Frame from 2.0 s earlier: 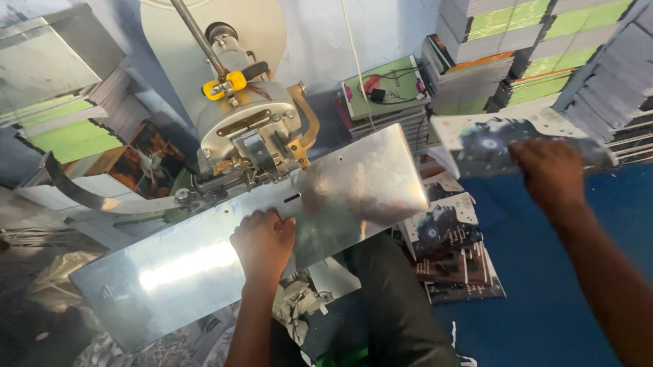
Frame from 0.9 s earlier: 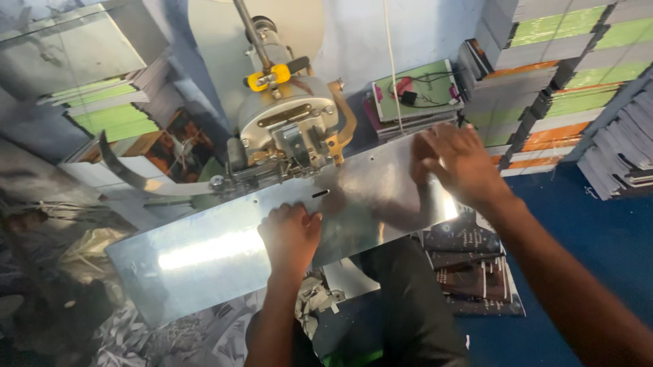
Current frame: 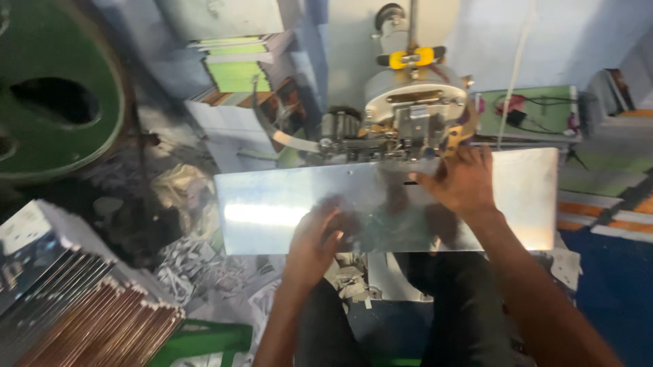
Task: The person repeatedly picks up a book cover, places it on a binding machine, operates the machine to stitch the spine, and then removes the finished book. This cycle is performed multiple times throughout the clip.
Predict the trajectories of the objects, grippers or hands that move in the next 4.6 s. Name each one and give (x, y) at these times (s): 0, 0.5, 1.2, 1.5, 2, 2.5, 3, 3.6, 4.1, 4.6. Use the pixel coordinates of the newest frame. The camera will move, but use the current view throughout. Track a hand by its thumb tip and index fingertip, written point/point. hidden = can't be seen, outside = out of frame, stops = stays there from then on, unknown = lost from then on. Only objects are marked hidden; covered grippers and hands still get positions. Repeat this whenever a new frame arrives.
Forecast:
blue and white notebook with face cover: (29, 245) (29, 245) outside outside outside outside (15, 296) (168, 266) (216, 248) (231, 230)
left hand: (336, 235)/(332, 208) (183, 268)/(162, 243) (50, 299)/outside (31, 308)/(15, 296) (42, 304)/(20, 296) (64, 300)/(52, 287) (135, 306)/(97, 295) (130, 265)/(102, 247) (176, 244)/(150, 229) (192, 284)/(198, 269)
right hand: (414, 179)/(441, 172) (414, 181)/(439, 153) (415, 180)/(440, 155) (410, 180)/(429, 159) (321, 229)/(322, 215) (142, 237)/(157, 245) (142, 250)/(141, 239) (266, 240)/(258, 227) (305, 232)/(296, 219) (318, 221)/(312, 208)

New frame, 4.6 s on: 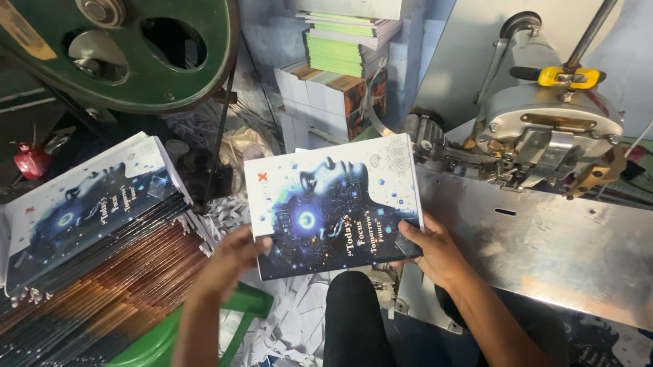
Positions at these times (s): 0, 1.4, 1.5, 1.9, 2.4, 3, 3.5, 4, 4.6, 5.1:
blue and white notebook with face cover: (335, 207) (301, 190) (307, 191) (334, 202) (360, 210) (408, 223) (445, 229) (458, 233) (469, 235) (504, 247)
left hand: (268, 245)/(273, 232) (212, 164)/(234, 171) (226, 161)/(240, 162) (281, 155)/(282, 156) (313, 159)/(308, 169) (357, 169)/(345, 182) (394, 178)/(381, 188) (406, 180)/(391, 188) (411, 187)/(402, 174) (437, 202)/(441, 185)
right hand: (404, 225)/(395, 209) (366, 210)/(358, 198) (368, 195)/(361, 188) (400, 184)/(397, 192) (424, 182)/(432, 202) (481, 197)/(489, 222) (526, 213)/(541, 226) (541, 221)/(545, 193) (551, 223)/(557, 195) (589, 235)/(598, 208)

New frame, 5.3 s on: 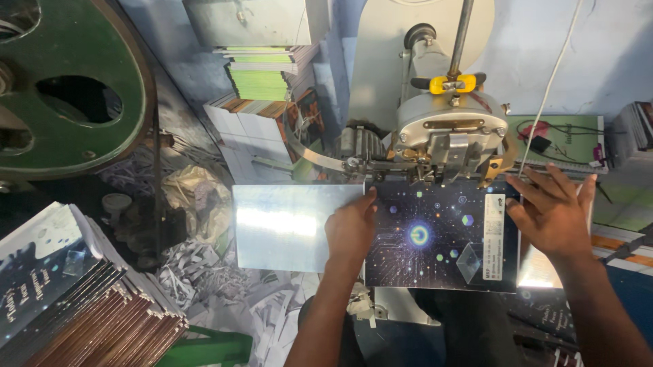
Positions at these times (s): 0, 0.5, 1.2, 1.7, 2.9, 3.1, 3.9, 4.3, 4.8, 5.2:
blue and white notebook with face cover: (442, 236) (456, 237) (491, 236) (492, 236) (598, 234) (640, 242) outside outside (562, 291) (562, 291)
left hand: (373, 206)/(375, 191) (386, 210)/(390, 191) (414, 218)/(421, 190) (417, 221)/(421, 191) (400, 226)/(400, 228) (403, 225)/(402, 229) (404, 224)/(401, 230) (401, 227)/(397, 232) (413, 227)/(400, 231) (418, 238)/(414, 226)
right hand: (509, 208)/(511, 181) (486, 201)/(494, 184) (472, 203)/(473, 178) (476, 205)/(474, 183) (613, 211)/(606, 189) outside outside outside/(648, 296) (630, 307)/(638, 279) (596, 226)/(617, 195)

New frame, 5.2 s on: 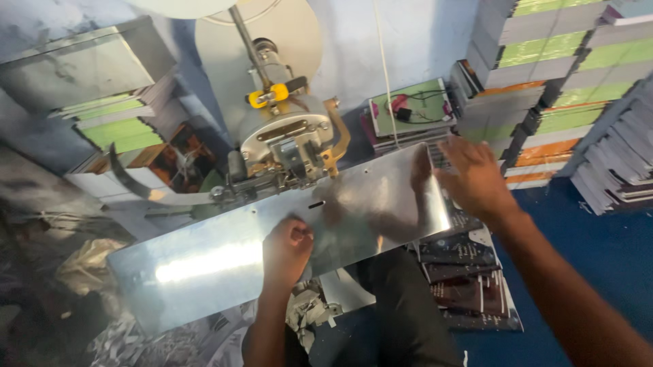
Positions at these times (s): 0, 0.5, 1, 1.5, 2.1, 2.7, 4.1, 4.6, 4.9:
blue and white notebook with face cover: outside outside outside outside outside outside outside (116, 342) (144, 328)
left hand: (310, 235)/(303, 225) (304, 236)/(297, 224) (230, 268)/(220, 248) (68, 358)/(36, 342) outside outside outside (78, 347)/(37, 326) (95, 328)/(76, 315)
right hand: (437, 173)/(444, 143) (327, 193)/(338, 158) (326, 192)/(342, 176) (327, 195)/(342, 170) (323, 192)/(341, 169) (254, 254)/(254, 247) (102, 348)/(95, 339) (206, 292)/(198, 282) (227, 284)/(219, 275)

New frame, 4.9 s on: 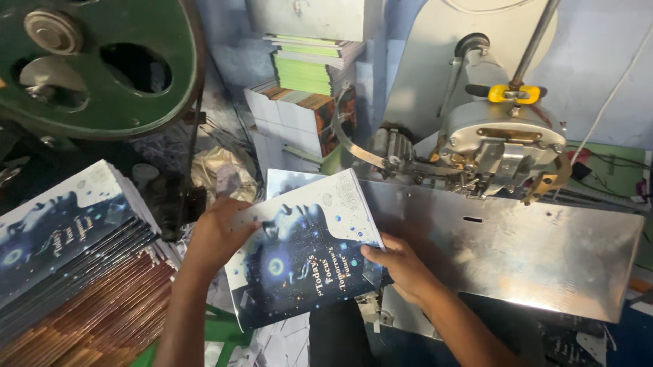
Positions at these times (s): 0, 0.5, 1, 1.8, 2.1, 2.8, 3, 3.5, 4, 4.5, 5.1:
blue and white notebook with face cover: (304, 250) (316, 247) (312, 239) (278, 241) (267, 223) (297, 213) (309, 215) (340, 219) (388, 227) (419, 235) (431, 237)
left hand: (256, 226)/(246, 207) (265, 226)/(250, 213) (248, 277)/(255, 264) (222, 291)/(222, 269) (161, 246)/(189, 245) (237, 183)/(240, 182) (257, 181)/(259, 182) (292, 182)/(281, 192) (335, 189)/(324, 195) (365, 196)/(352, 200) (376, 198)/(367, 204)
right hand: (365, 250)/(354, 237) (373, 252)/(363, 239) (373, 245)/(362, 233) (361, 276)/(356, 268) (342, 260)/(333, 252) (354, 199)/(349, 199) (362, 196)/(365, 207) (395, 204)/(403, 219) (448, 211)/(454, 223) (485, 223)/(519, 216) (495, 227)/(503, 195)

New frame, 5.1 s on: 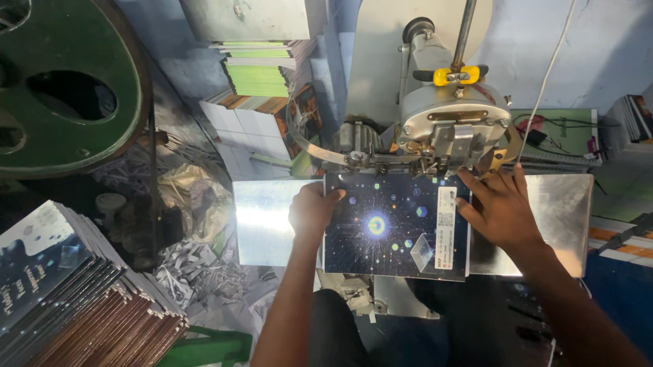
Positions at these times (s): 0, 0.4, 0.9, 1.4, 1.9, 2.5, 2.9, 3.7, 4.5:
blue and white notebook with face cover: (396, 225) (400, 227) (432, 228) (444, 231) (461, 231) (502, 232) (505, 232) (558, 226) outside
left hand: (342, 194)/(335, 200) (344, 198)/(324, 186) (366, 206)/(361, 188) (378, 206)/(372, 188) (394, 208)/(388, 188) (416, 215)/(426, 190) (420, 214)/(428, 192) (419, 218)/(421, 212) (424, 222)/(426, 216)
right hand: (459, 205)/(463, 173) (463, 206)/(466, 172) (498, 205)/(500, 170) (511, 205)/(515, 170) (490, 193)/(496, 173) (470, 195)/(476, 175) (474, 196)/(478, 176) (550, 211)/(549, 165) outside

